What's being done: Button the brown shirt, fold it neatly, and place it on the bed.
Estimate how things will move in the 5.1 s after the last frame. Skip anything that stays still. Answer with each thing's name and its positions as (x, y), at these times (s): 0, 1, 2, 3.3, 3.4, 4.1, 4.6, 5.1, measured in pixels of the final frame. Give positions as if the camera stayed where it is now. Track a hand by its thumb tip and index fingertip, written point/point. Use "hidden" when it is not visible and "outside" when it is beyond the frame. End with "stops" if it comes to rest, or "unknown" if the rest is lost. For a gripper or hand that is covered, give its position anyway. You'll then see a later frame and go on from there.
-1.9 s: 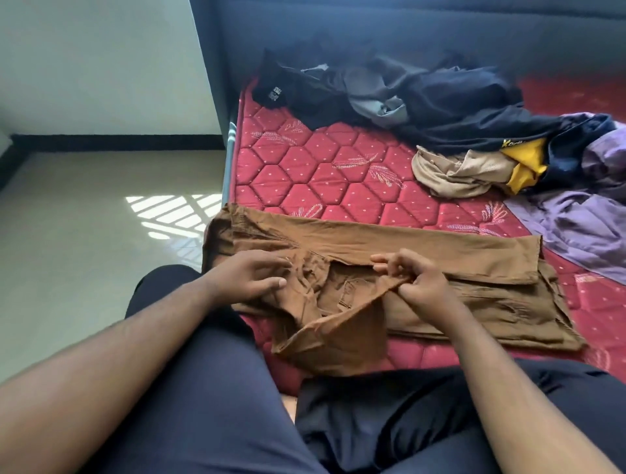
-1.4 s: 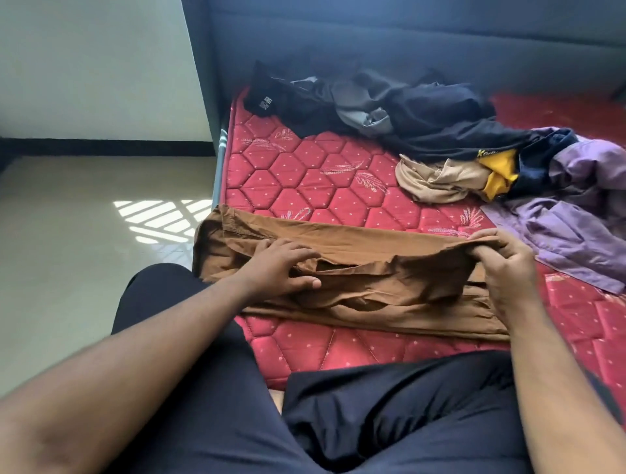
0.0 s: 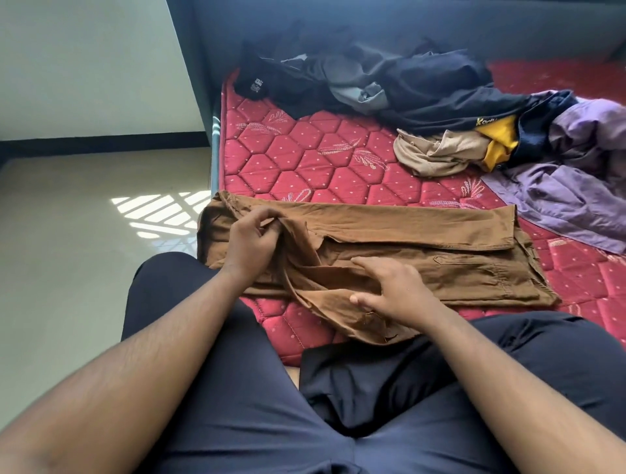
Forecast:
left hand: (277, 223)/(286, 217) (304, 207)/(296, 213) (305, 206)/(307, 205) (294, 204)/(275, 205) (296, 191)/(279, 192) (331, 246)/(325, 226) (316, 218)/(305, 199) (264, 201)/(241, 210)
right hand: (351, 293)/(352, 268) (459, 205)/(460, 190) (492, 226)/(494, 225) (322, 236)/(326, 249) (339, 231)/(343, 244) (362, 219)/(366, 234) (366, 217)/(365, 204) (383, 211)/(385, 211)

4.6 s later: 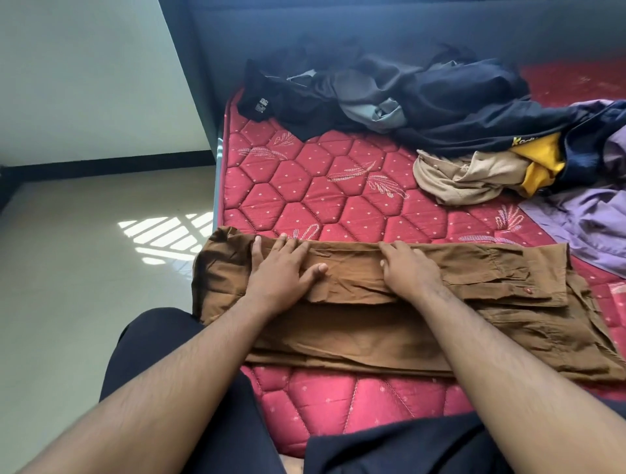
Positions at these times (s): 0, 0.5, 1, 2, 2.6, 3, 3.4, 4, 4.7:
brown shirt: (391, 305) (384, 304) (388, 305) (369, 307) (369, 301) (369, 305) (377, 308) (354, 304) (352, 297)
left hand: (323, 265)/(311, 240) (263, 245)/(238, 256) (352, 266)/(350, 250) (410, 287)/(407, 264) (465, 283)/(442, 245) (537, 312)/(504, 263) (563, 341)/(518, 281) (490, 298)/(478, 274) (467, 288)/(460, 255)
right hand: (382, 260)/(381, 242) (402, 252)/(404, 251) (396, 272)/(402, 251) (497, 271)/(510, 279) (528, 269)/(547, 268) (517, 270)/(546, 280) (534, 275)/(545, 271) (507, 292)/(513, 290) (516, 285)/(520, 285)

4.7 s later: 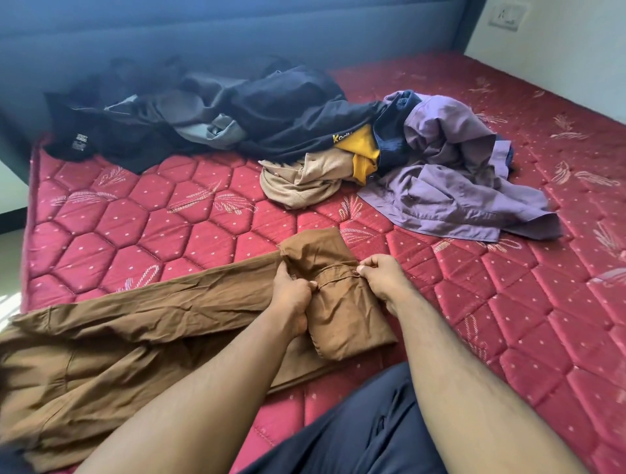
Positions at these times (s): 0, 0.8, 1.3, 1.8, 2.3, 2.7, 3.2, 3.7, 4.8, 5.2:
brown shirt: (201, 337) (207, 335) (206, 336) (219, 329) (201, 313) (232, 299) (193, 308) (194, 315) (214, 313) (211, 316)
left hand: (315, 289)/(306, 257) (329, 277)/(324, 262) (336, 288)/(305, 262) (347, 267)/(341, 243) (358, 233)/(366, 227) (285, 259)/(284, 261) (141, 297)/(142, 287) (123, 306)/(114, 293) (168, 326)/(166, 311) (168, 331)/(167, 312)
right hand: (359, 270)/(357, 271) (344, 279)/(356, 251) (353, 248)/(359, 239) (352, 301)/(355, 287) (369, 254)/(376, 252) (285, 310)/(273, 294) (193, 328)/(183, 320) (213, 393)/(201, 328) (153, 264)/(165, 243) (131, 267)/(149, 241)

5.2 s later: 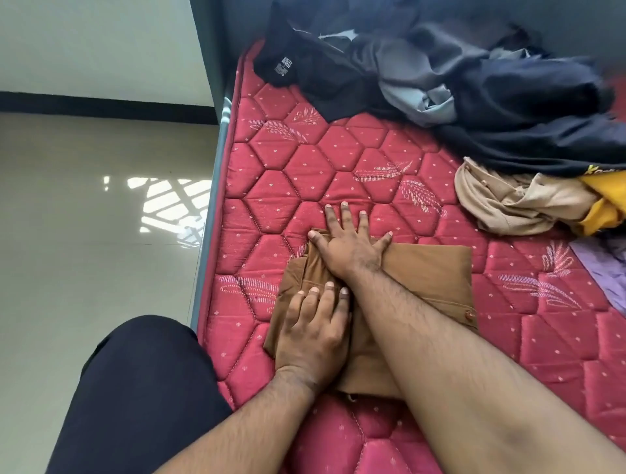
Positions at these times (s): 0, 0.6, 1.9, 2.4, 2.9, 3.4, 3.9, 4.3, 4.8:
brown shirt: (377, 315) (377, 317) (450, 405) (341, 362) (339, 361) (337, 354) (344, 340) (347, 342) (344, 330)
left hand: (337, 312)/(335, 289) (352, 324)/(334, 291) (282, 294)/(308, 296) (278, 277)/(260, 258) (278, 263)/(275, 265) (275, 318)/(248, 321) (296, 320)/(253, 297) (332, 374)/(335, 319) (331, 336)/(309, 290)
right hand: (313, 226)/(330, 203) (376, 284)/(376, 251) (466, 249)/(438, 250) (397, 289)/(399, 277) (387, 277)/(383, 256) (382, 306)/(394, 304) (401, 329)/(422, 302) (341, 356)/(338, 309) (379, 315)/(396, 279)

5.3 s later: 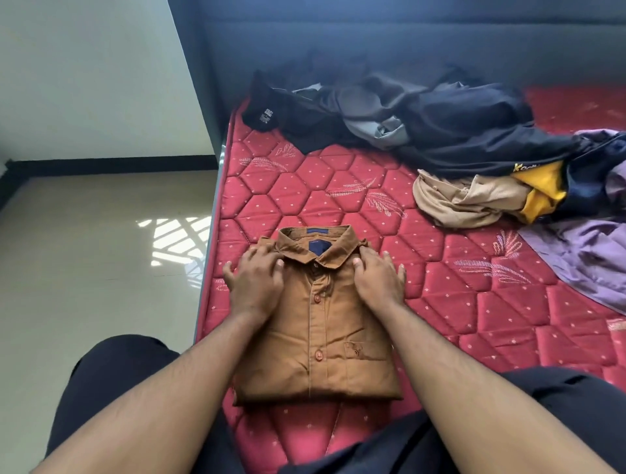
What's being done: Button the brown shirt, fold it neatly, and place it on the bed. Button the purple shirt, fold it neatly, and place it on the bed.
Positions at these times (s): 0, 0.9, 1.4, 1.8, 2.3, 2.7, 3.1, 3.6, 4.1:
brown shirt: (317, 318) (315, 315) (315, 318) (318, 319) (293, 240) (285, 182) (266, 190) stops
purple shirt: (585, 244) (585, 244) (585, 244) (585, 244) (585, 244) (585, 244) (585, 244) (585, 244) outside
left hand: (278, 260)/(282, 250) (269, 232)/(266, 232) (266, 232)/(261, 229) (258, 238)/(263, 262) (231, 190)/(240, 191) (240, 141)/(230, 133) (286, 214)/(285, 189) (468, 288)/(441, 255) (518, 276)/(507, 236)
right hand: (357, 258)/(361, 247) (358, 241)/(361, 237) (361, 235)/(368, 237) (358, 261)/(366, 266) (323, 176)/(324, 186) (311, 141)/(326, 128) (305, 222)/(312, 198) (494, 296)/(496, 264) (542, 260)/(552, 247)

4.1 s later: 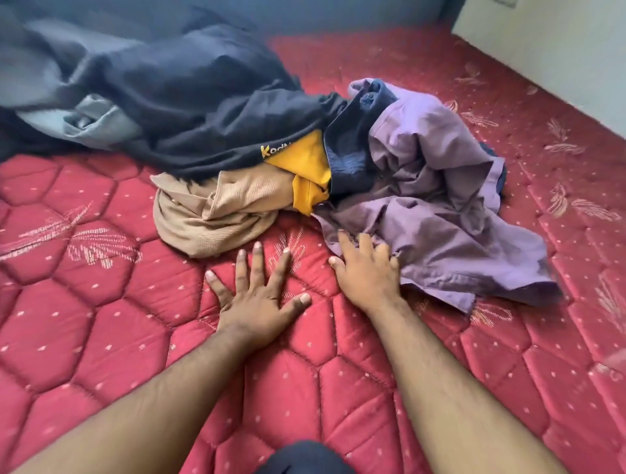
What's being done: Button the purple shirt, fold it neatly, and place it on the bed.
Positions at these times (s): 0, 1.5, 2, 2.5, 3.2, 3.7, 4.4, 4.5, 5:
purple shirt: (440, 200) hidden hidden hidden outside outside outside outside outside

